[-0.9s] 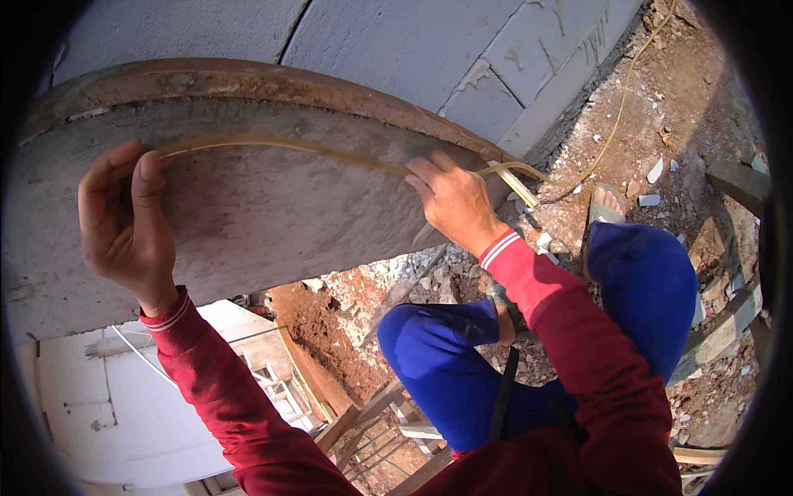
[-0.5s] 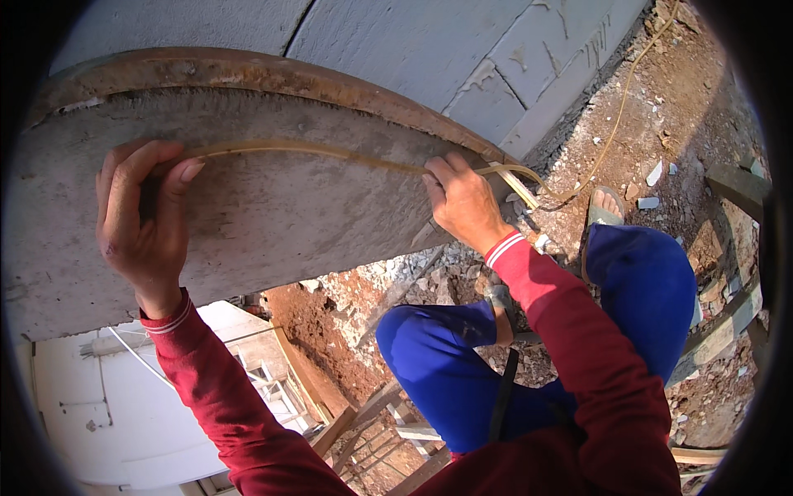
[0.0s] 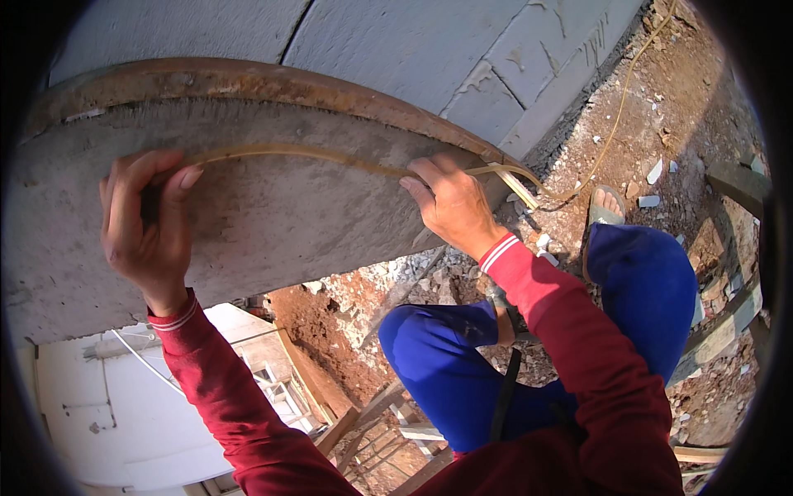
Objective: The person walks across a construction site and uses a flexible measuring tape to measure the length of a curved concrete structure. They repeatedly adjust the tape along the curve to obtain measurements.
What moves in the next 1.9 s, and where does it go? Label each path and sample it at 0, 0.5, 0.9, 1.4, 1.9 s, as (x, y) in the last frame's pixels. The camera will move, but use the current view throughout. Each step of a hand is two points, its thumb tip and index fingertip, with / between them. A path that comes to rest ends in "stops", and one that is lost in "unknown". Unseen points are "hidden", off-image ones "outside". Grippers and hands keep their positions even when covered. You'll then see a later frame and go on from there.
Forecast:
yellowish flexible measuring tube: (316, 153) (320, 146) (323, 156) (327, 154) (334, 142)
left hand: (191, 163)/(173, 156) (181, 173)/(175, 162) (206, 171)/(198, 163) (237, 161)/(229, 148) (221, 151)/(215, 136)

